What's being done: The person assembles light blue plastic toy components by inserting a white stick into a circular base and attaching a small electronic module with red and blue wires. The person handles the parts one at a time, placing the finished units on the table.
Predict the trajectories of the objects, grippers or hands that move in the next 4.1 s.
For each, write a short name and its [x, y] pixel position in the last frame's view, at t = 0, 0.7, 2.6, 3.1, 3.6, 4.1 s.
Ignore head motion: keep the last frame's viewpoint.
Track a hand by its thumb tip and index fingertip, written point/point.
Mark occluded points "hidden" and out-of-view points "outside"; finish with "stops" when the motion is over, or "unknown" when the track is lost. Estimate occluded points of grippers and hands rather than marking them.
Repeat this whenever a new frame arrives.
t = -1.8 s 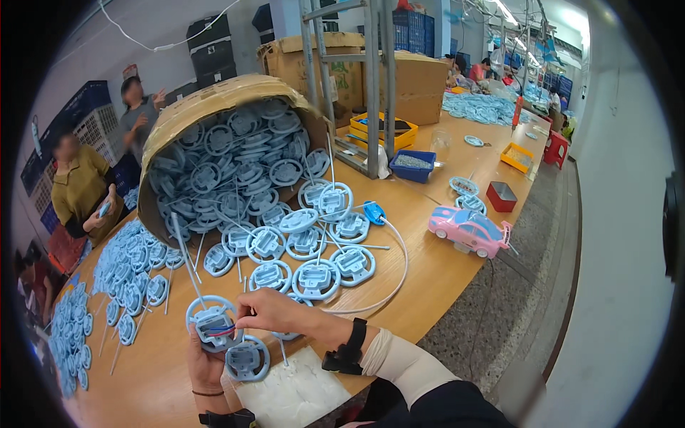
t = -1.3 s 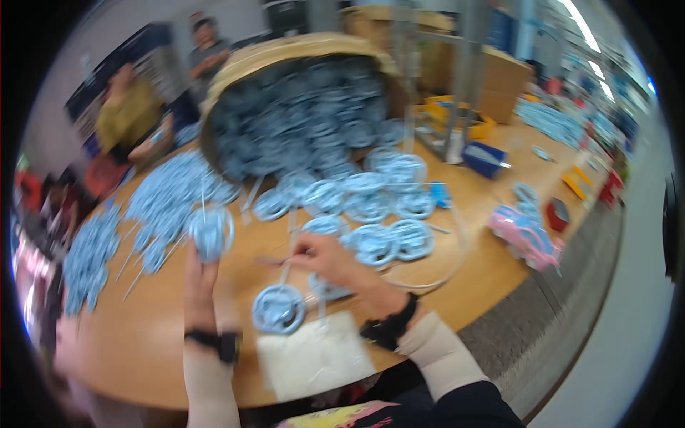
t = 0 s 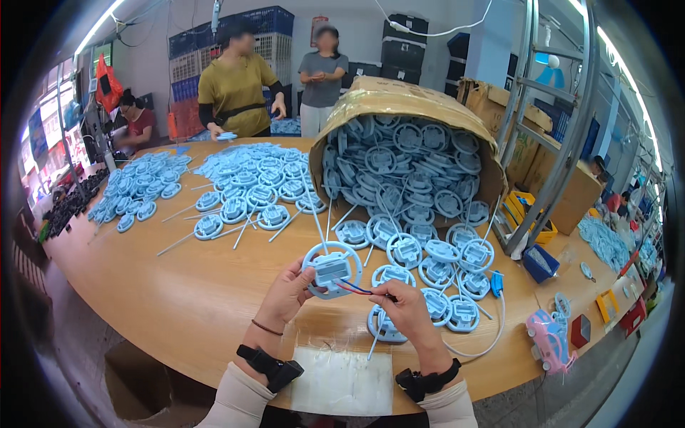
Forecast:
red and blue wire leads: [359, 289] [361, 299] [412, 265] [373, 295] [375, 298] [368, 298]
light blue toy steering wheel with stick: [332, 270] [345, 287] hidden hidden hidden hidden
light blue toy steering wheel with stick: [393, 279] [393, 279] [358, 290] [346, 279] [364, 285] [353, 284]
left hand: [312, 268]/[320, 258] [314, 277]/[325, 279] [368, 298]/[369, 274] [325, 268]/[330, 266] [339, 276]/[348, 274] [325, 273]/[344, 269]
right hand: [375, 299]/[376, 292] [372, 305]/[374, 300] [422, 278]/[424, 273] [387, 303]/[391, 301] [389, 307]/[394, 303] [383, 306]/[388, 301]

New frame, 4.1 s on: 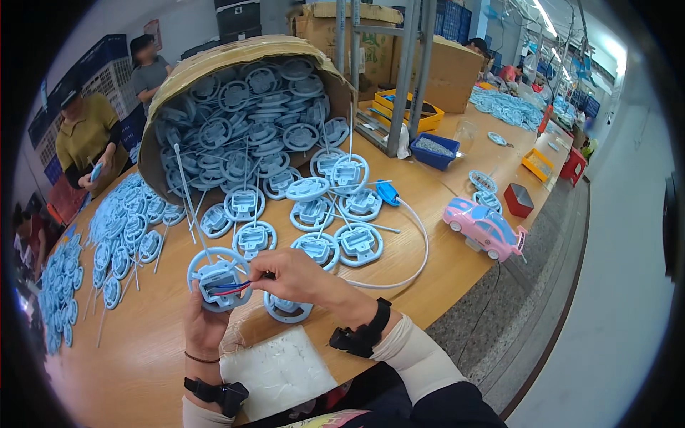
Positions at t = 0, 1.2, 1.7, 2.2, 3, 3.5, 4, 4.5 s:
red and blue wire leads: [236, 287] [256, 251] [242, 261] [243, 287] [235, 294] [251, 247] [259, 241] [245, 276]
light blue toy steering wheel with stick: [287, 305] [267, 301] [233, 283] [221, 281] [220, 288] hidden hidden hidden
light blue toy steering wheel with stick: [255, 241] [255, 241] [255, 241] [255, 241] [255, 241] [255, 241] [251, 261] [215, 274]
left hand: [190, 283]/[207, 267] [283, 320]/[253, 276] [223, 295]/[226, 273] [205, 290]/[211, 278] [193, 293]/[210, 277] [145, 233]/[167, 237] [248, 255]/[235, 262] [199, 272]/[209, 267]
right hand: [256, 286]/[258, 279] [269, 256]/[272, 249] [258, 267]/[260, 258] [262, 286]/[263, 278] [255, 292]/[258, 284] [269, 253]/[271, 246] [275, 247]/[281, 243] [266, 277]/[269, 270]

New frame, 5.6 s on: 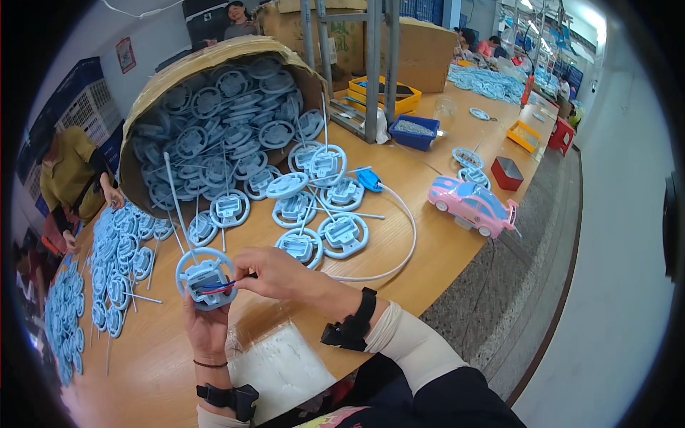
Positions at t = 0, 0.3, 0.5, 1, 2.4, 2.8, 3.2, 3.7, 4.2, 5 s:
red and blue wire leads: [222, 286] [220, 289] [225, 279] [243, 238] [224, 278] [225, 280] [252, 210] [248, 212] [244, 287] [228, 291]
light blue toy steering wheel with stick: [207, 278] [205, 280] [175, 290] hidden hidden hidden hidden hidden hidden hidden
light blue toy steering wheel with stick: [228, 208] [228, 208] [228, 208] [229, 209] [211, 271] [213, 275] hidden hidden hidden hidden
light blue toy steering wheel with stick: [299, 248] [299, 248] [299, 248] [299, 248] [299, 248] [299, 248] [299, 248] [295, 261] [206, 291] [214, 287]
left hand: [185, 291]/[199, 271] [184, 293]/[196, 276] [148, 296]/[158, 280] [221, 205]/[207, 207] [185, 272]/[203, 258] [184, 278]/[201, 263] [116, 259]/[133, 258] [298, 254]/[282, 253] [210, 285]/[210, 276] [190, 291]/[210, 275]
right hand: [242, 285]/[244, 278] [239, 290]/[241, 283] [244, 280]/[245, 271] [261, 244]/[266, 239] [246, 276]/[250, 270] [243, 281]/[246, 274] [275, 222]/[279, 219] [272, 224]/[276, 219] [261, 284]/[263, 277] [246, 292]/[250, 284]

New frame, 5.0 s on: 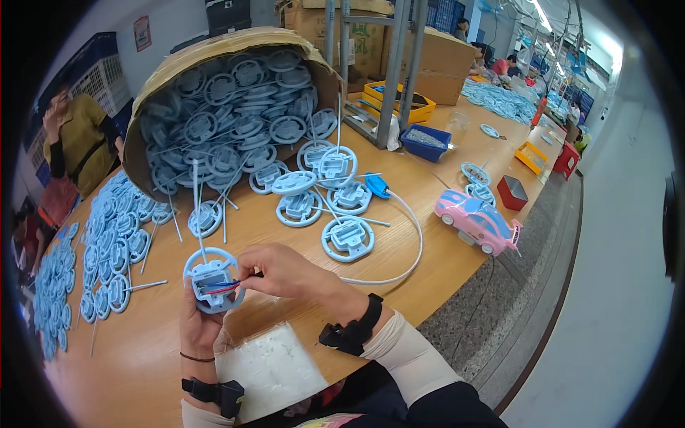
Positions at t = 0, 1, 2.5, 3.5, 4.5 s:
red and blue wire leads: [225, 286] [225, 280] [230, 283] [219, 282] [336, 203]
light blue toy steering wheel with stick: [213, 280] [127, 262] hidden hidden hidden
light blue toy steering wheel with stick: [204, 218] [204, 218] [215, 277] [137, 269] hidden
light blue toy steering wheel with stick: [294, 182] [294, 182] [294, 182] [294, 182] [279, 202]
light blue toy steering wheel with stick: [299, 208] [299, 208] [299, 208] [299, 208] [262, 245]
left hand: [185, 281]/[207, 267] [109, 269]/[118, 256] [196, 280]/[203, 270] [119, 275]/[132, 260] [296, 222]/[292, 186]
right hand: [244, 288]/[248, 280] [245, 280]/[247, 274] [249, 282]/[251, 276] [241, 281]/[246, 275] [342, 209]/[351, 196]

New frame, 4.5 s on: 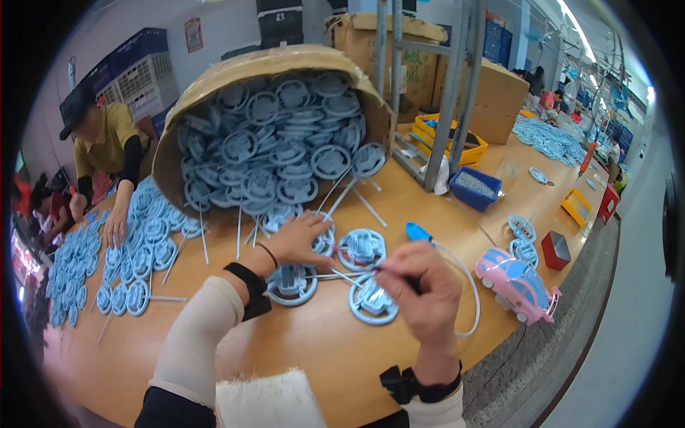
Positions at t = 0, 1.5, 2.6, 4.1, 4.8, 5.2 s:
red and blue wire leads: [370, 273] [250, 258] [220, 337] [247, 288] [237, 320] [232, 330]
light blue toy steering wheel with stick: [374, 300] [267, 322] [217, 321] hidden hidden hidden
light blue toy steering wheel with stick: [315, 238] [241, 296] [241, 296] [241, 296] [217, 306] [223, 313]
left hand: [329, 263]/[330, 224] [237, 347]/[251, 322] [186, 321]/[203, 317] [141, 247]/[160, 239] [199, 309]/[207, 300] [198, 315]/[208, 307]
right hand: [376, 280]/[388, 269] [260, 280]/[268, 275] [241, 339]/[244, 332] [262, 302]/[264, 294] [254, 326]/[258, 320] [252, 333]/[256, 328]

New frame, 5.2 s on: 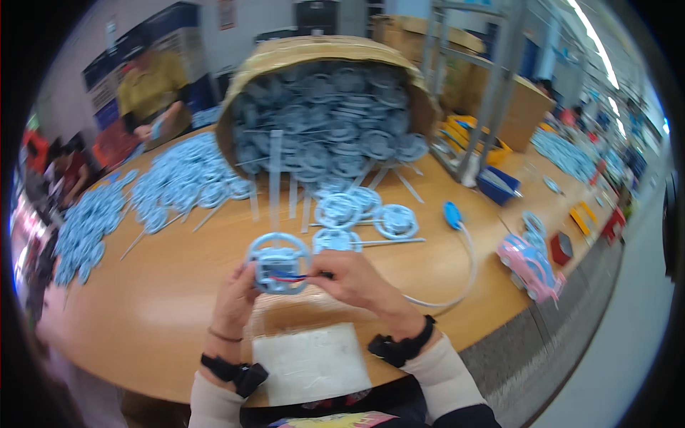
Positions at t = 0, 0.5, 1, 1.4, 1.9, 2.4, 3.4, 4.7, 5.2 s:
red and blue wire leads: [291, 277] [281, 278] [360, 224] [354, 230] [327, 259] [330, 266] [328, 264] [362, 210] [347, 229]
light blue toy steering wheel with stick: [337, 243] [337, 243] [337, 243] [335, 264] [309, 250] [319, 251] [305, 254] hidden hidden
light blue toy steering wheel with stick: [337, 211] [337, 211] [337, 211] [337, 211] [337, 211] [337, 211] [337, 211] [337, 211] [336, 249]
left hand: [249, 265]/[260, 259] [237, 262]/[257, 254] [277, 202]/[280, 205] [329, 253]/[320, 241] [284, 251]/[292, 244] [286, 251]/[298, 245] [268, 248]/[289, 243] [324, 193]/[304, 190] [345, 249]/[312, 217]
right hand: [311, 281]/[315, 276] [299, 282]/[302, 277] [379, 233]/[382, 232] [370, 238]/[374, 237] [348, 265]/[351, 260] [348, 268]/[349, 263] [343, 268]/[346, 263] [379, 226]/[381, 224] [360, 242]/[363, 239]

